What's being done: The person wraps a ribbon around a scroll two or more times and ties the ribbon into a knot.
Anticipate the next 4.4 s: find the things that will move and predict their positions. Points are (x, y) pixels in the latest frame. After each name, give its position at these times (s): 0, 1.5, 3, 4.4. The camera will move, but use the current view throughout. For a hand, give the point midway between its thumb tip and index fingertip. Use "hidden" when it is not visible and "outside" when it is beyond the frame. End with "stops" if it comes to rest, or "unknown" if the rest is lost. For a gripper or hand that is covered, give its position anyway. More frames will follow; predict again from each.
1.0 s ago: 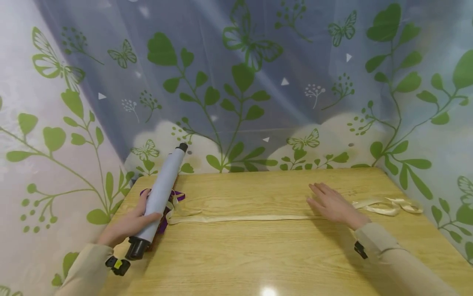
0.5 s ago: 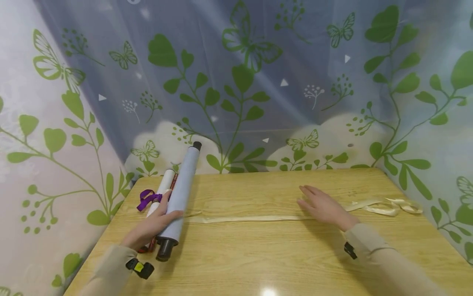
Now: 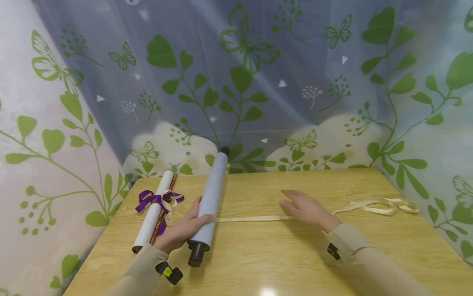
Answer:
blue-grey double scroll with dark ends: (211, 201) (262, 211) (267, 212) (267, 212)
cream ribbon: (271, 218) (271, 218) (321, 208) (285, 208)
left hand: (210, 201) (260, 209) (246, 210) (234, 208)
right hand: (280, 194) (260, 199) (280, 204) (290, 206)

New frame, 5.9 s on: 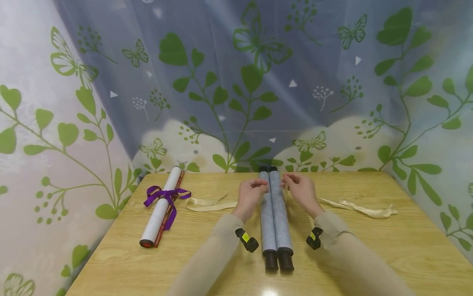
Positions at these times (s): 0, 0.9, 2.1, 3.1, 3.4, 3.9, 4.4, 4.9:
cream ribbon: (284, 183) (270, 176) (269, 181) (271, 183) (270, 181) (271, 184) (272, 186) (273, 190)
left hand: (266, 183) (266, 163) (268, 182) (267, 187) (254, 175) (239, 166) (225, 170) (203, 173)
right hand: (281, 174) (261, 179) (269, 171) (272, 170) (290, 162) (326, 149) (353, 143) (358, 150)

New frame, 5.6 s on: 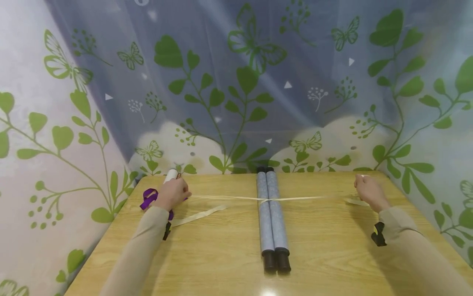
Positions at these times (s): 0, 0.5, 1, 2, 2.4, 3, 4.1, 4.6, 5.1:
left hand: (193, 192) (219, 194) (250, 198) (244, 203) (230, 190) (254, 174) (258, 174) (258, 176) (261, 178)
right hand: (350, 179) (325, 188) (283, 202) (285, 200) (304, 192) (310, 172) (263, 131) (261, 166) (259, 168)

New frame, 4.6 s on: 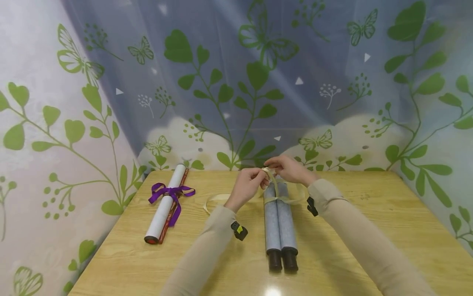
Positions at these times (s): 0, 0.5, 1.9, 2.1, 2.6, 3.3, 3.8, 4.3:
cream ribbon: (276, 194) (276, 195) (276, 194) (275, 195) (277, 197) (287, 202) (280, 206) (279, 206)
left hand: (267, 174) (270, 176) (257, 186) (250, 176) (246, 189) (291, 203) (274, 179) (271, 168)

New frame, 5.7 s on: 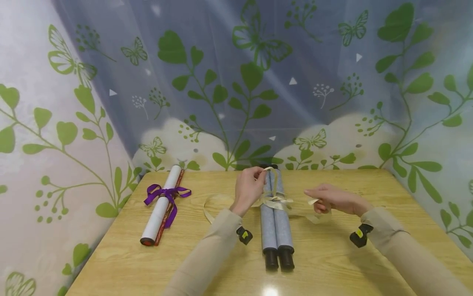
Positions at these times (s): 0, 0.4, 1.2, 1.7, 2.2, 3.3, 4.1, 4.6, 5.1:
left hand: (265, 171) (267, 172) (267, 172) (267, 172) (267, 173) (267, 172) (244, 196) (234, 204) (228, 210)
right hand: (310, 196) (304, 197) (266, 202) (279, 198) (279, 190) (282, 193) (285, 187) (291, 181) (307, 186)

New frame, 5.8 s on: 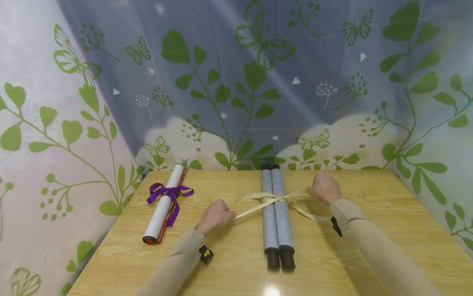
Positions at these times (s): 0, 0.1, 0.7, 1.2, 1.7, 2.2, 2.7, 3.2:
left hand: (230, 214) (230, 214) (228, 214) (229, 214) (241, 194) (261, 201) (271, 204) (277, 205)
right hand: (312, 189) (313, 189) (311, 190) (307, 185) (301, 179) (288, 197) (287, 205) (282, 202)

